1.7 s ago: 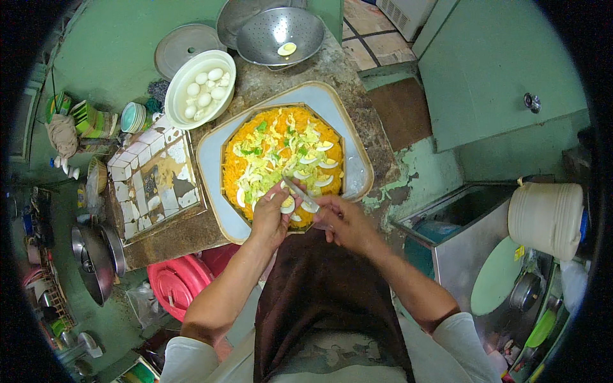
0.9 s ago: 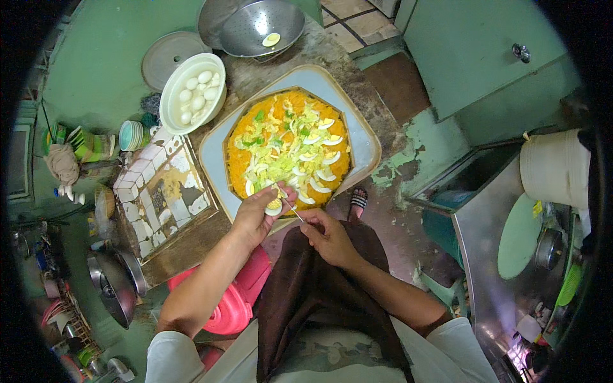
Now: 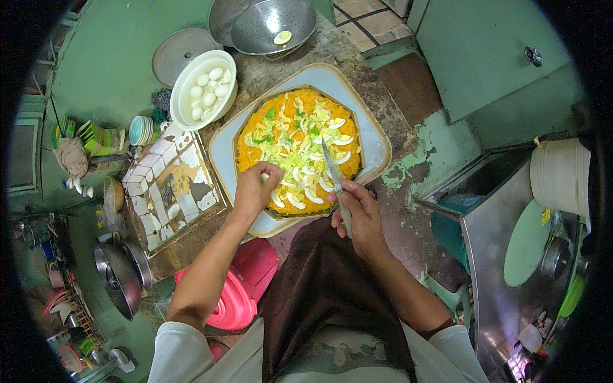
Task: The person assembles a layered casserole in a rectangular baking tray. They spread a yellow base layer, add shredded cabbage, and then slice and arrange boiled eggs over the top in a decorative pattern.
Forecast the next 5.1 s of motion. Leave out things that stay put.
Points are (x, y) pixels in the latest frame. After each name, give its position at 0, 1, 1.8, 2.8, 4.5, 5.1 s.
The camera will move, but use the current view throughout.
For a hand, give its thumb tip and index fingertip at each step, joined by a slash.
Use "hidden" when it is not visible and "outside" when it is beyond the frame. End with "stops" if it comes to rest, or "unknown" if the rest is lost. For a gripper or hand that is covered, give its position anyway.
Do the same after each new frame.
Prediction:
small kitchen knife: (334, 178) (370, 186) (295, 96) (308, 225) (296, 221) (279, 222)
octagonal platter of yellow casserole: (298, 150) (300, 151) (284, 153) (288, 149) stops
boiled egg half: (265, 177) (244, 115) (267, 247) (297, 199) (276, 201) (264, 199)
left hand: (281, 174)/(275, 176) (248, 114)/(249, 99) (260, 243)/(260, 233) (293, 202)/(297, 185) (273, 200)/(279, 189) (261, 199)/(268, 190)
right hand: (344, 195)/(338, 183) (361, 204)/(360, 191) (298, 101)/(298, 95) (321, 245)/(318, 227) (302, 234)/(302, 220) (282, 235)/(281, 222)

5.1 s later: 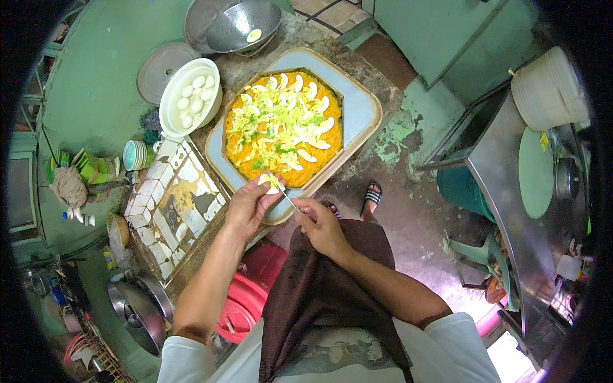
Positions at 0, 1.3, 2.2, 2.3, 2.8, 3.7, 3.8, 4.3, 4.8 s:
small kitchen knife: (290, 201) (251, 194) (316, 139) (315, 134) (326, 157) (312, 148) (320, 131) (367, 105) (391, 111)
boiled egg half: (270, 183) (243, 169) (295, 138) (293, 137) (297, 150) (276, 158) hidden hidden hidden
left hand: (267, 182)/(272, 173) (238, 166)/(245, 161) (289, 137)/(293, 129) (288, 137)/(291, 129) (290, 149)/(293, 140) (282, 157)/(281, 150) (287, 150)/(286, 144) (249, 34)/(244, 33) (245, 23)/(250, 24)
right hand: (296, 214)/(292, 202) (249, 203)/(251, 192) (332, 148)/(325, 140) (332, 143)/(324, 137) (337, 160)/(328, 154) (335, 153)/(326, 152) (342, 140)/(333, 139) (381, 117)/(375, 114) (391, 132)/(388, 124)

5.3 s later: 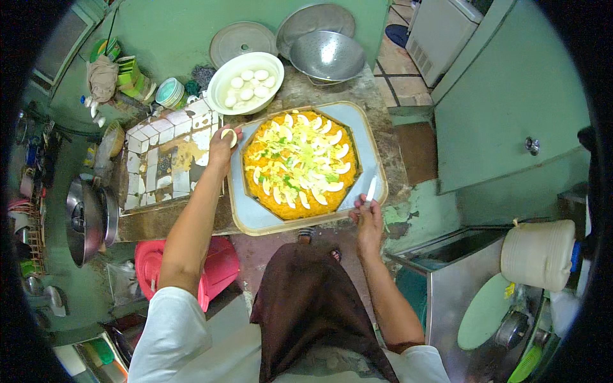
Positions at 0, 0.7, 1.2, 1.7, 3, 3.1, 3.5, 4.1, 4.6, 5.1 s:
small kitchen knife: (371, 191) (324, 99) (278, 216) (253, 225) (268, 228) (271, 228) (289, 221) (300, 220) (276, 203) (290, 208)
boiled egg half: (229, 138) (244, 214) (253, 218) (254, 210) (262, 202) (267, 206) (275, 203) (286, 203) (266, 184) (281, 186)
left hand: (232, 130)/(231, 125) (240, 206)/(243, 198) (245, 214)/(253, 204) (249, 206)/(259, 200) (262, 199)/(271, 193) (265, 202)/(275, 197) (273, 201)/(281, 195) (283, 200)/(291, 194) (263, 182)/(271, 177) (276, 184)/(285, 180)
right hand: (365, 206)/(364, 197) (330, 113)/(333, 112) (291, 227)/(291, 212) (255, 241)/(259, 229) (270, 238)/(273, 229) (275, 242)/(280, 231) (286, 235)/(287, 229) (300, 236)/(300, 228) (278, 221)/(282, 213) (294, 220)/(297, 211)

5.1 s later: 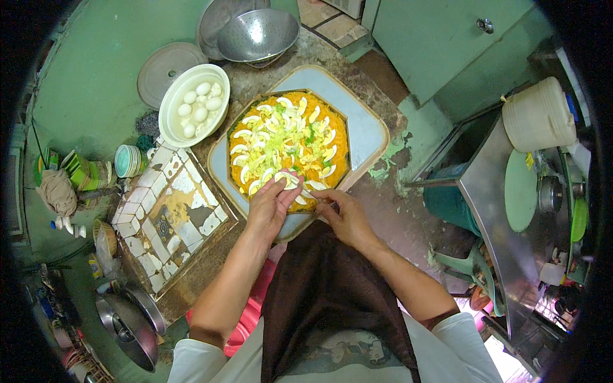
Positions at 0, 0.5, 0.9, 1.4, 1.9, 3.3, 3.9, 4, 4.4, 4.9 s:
small kitchen knife: (310, 195) (323, 188) (321, 186) (319, 160) (314, 145) (295, 159) (336, 131) (343, 134) (324, 203) (227, 244)
boiled egg half: (286, 180) (300, 175) (300, 172) (299, 163) (290, 154) (268, 165) (266, 158) (265, 157) hidden hidden
left hand: (283, 180)/(288, 172) (293, 175)/(298, 166) (296, 172)/(299, 164) (296, 164)/(296, 157) (288, 157)/(289, 150) (267, 173)/(268, 165) (271, 156)/(268, 153) (269, 158)/(267, 155) (200, 151)/(198, 145) (191, 125)/(189, 118)
right hand: (321, 204)/(318, 193) (333, 195)/(329, 184) (337, 194)/(328, 186) (339, 168)/(331, 167) (330, 148)/(322, 148) (319, 158)/(311, 158) (354, 144)/(346, 140) (359, 145)/(351, 142) (338, 202)/(329, 196) (246, 246)/(241, 241)

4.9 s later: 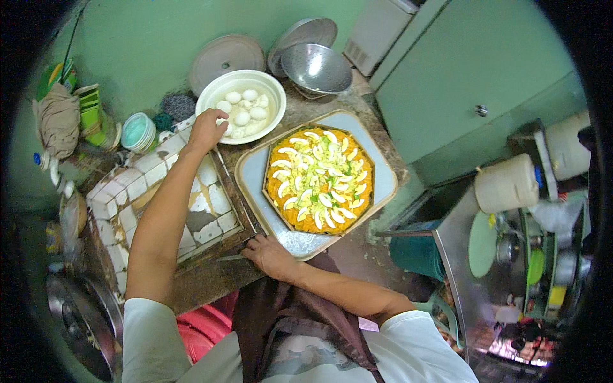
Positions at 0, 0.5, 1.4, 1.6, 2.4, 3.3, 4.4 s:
whole boiled egg: hidden (255, 120) (219, 219) (219, 237) (225, 139) (234, 106) (237, 100)
left hand: (226, 124)/(225, 117) (256, 128)/(257, 113) (190, 170)/(191, 154) (231, 170)/(235, 159) (233, 148)/(223, 130) (240, 113)/(234, 100) (241, 105)/(242, 97)
right hand: (255, 261)/(249, 255) (264, 232)/(265, 222) (219, 228)/(221, 211) (223, 248)/(220, 231) (231, 138)/(234, 131) (241, 103)/(240, 100) (246, 95)/(244, 88)

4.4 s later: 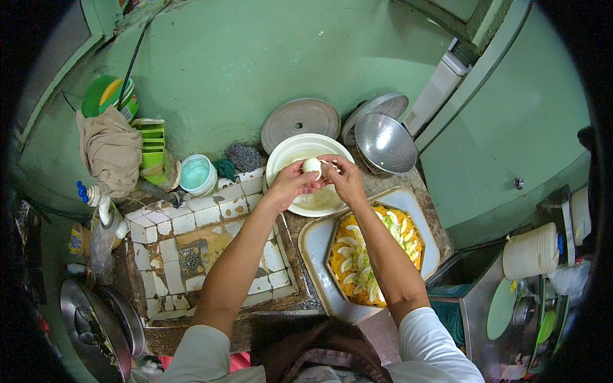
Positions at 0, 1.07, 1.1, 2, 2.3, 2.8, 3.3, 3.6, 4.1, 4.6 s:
small kitchen knife: hidden hidden hidden hidden hidden (295, 276) (268, 279) (257, 285) (264, 282) (347, 282)
whole boiled egg: (311, 169) (310, 167) (309, 166) (231, 202) (193, 264) (195, 275) (242, 265) (241, 264) (251, 269) (297, 244)
left hand: (316, 176)/(315, 165) (306, 161)/(310, 162) (305, 159)/(309, 161) (224, 189)/(237, 195) (186, 252)/(189, 253) (191, 277)/(193, 264) (244, 270)/(240, 250) (246, 270)/(240, 248) (253, 275)/(251, 256) (298, 242)/(303, 230)
right hand: (322, 167)/(319, 157) (320, 169)/(321, 160) (322, 167)/(322, 158) (287, 281)/(288, 275) (263, 266)/(257, 256) (294, 302)/(294, 291) (282, 299)/(283, 294) (269, 301)/(276, 300) (268, 292)/(274, 286) (344, 300)/(331, 291)

